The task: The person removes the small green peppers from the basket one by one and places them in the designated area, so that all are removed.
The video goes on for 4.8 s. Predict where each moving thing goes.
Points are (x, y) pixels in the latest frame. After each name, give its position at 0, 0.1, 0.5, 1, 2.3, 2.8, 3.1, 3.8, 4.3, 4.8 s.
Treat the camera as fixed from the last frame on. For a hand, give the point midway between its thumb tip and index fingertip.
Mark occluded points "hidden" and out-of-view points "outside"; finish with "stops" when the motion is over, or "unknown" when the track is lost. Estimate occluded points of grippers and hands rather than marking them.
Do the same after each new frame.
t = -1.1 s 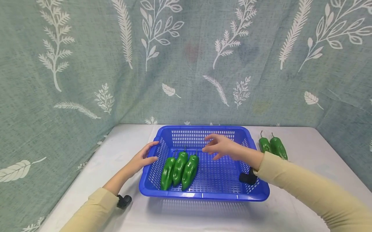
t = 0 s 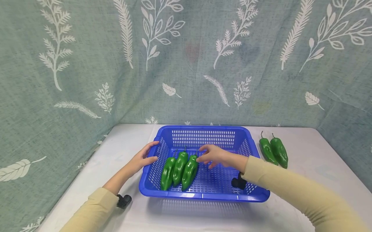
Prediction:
green pepper: (189, 171) (189, 171) (189, 171) (190, 173) (191, 173) (193, 173) (193, 171) (197, 160) (204, 153) (213, 146)
right hand: (191, 156) (190, 156) (189, 159) (186, 161) (184, 162) (183, 163) (183, 159) (188, 145) (196, 139) (205, 133)

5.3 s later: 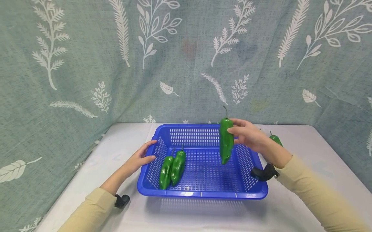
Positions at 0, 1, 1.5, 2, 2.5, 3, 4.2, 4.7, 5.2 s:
green pepper: (226, 140) (261, 128) (270, 127) (280, 126) (287, 129) (293, 134) (293, 145) (291, 149) (290, 150)
right hand: (218, 126) (251, 118) (261, 117) (272, 116) (280, 116) (286, 121) (286, 134) (283, 137) (281, 139)

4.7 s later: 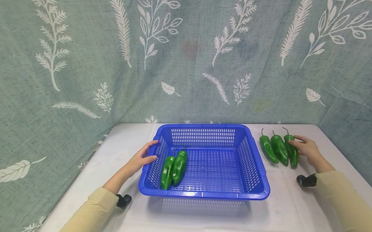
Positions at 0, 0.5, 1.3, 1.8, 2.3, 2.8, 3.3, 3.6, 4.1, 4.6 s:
right hand: (285, 137) (284, 139) (285, 135) (282, 129) (277, 122) (264, 117) (242, 117) (231, 120) (219, 123) (206, 129)

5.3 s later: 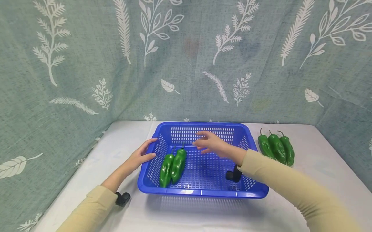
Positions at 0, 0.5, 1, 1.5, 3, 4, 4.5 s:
green pepper: (178, 166) (178, 166) (178, 166) (178, 166) (180, 169) (197, 165) (205, 161)
right hand: (188, 139) (180, 147) (178, 152) (175, 155) (170, 158) (187, 153) (195, 148)

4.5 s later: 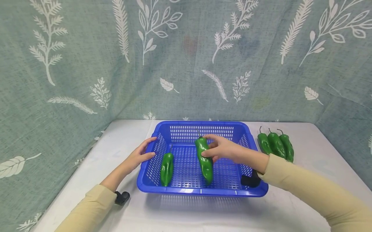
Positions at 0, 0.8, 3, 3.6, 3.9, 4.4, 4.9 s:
green pepper: (205, 160) (229, 149) hidden (304, 137) (303, 140) (301, 145) (300, 149)
right hand: (195, 147) (222, 133) unknown

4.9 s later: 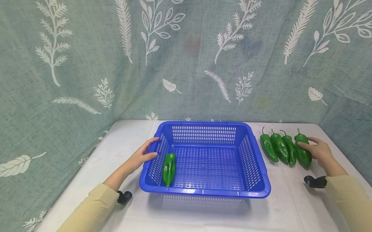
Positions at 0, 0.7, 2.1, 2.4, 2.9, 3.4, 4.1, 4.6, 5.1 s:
right hand: (298, 139) (297, 143) (295, 125) (285, 120) (262, 114) (238, 113) (206, 124) (187, 137) (175, 150)

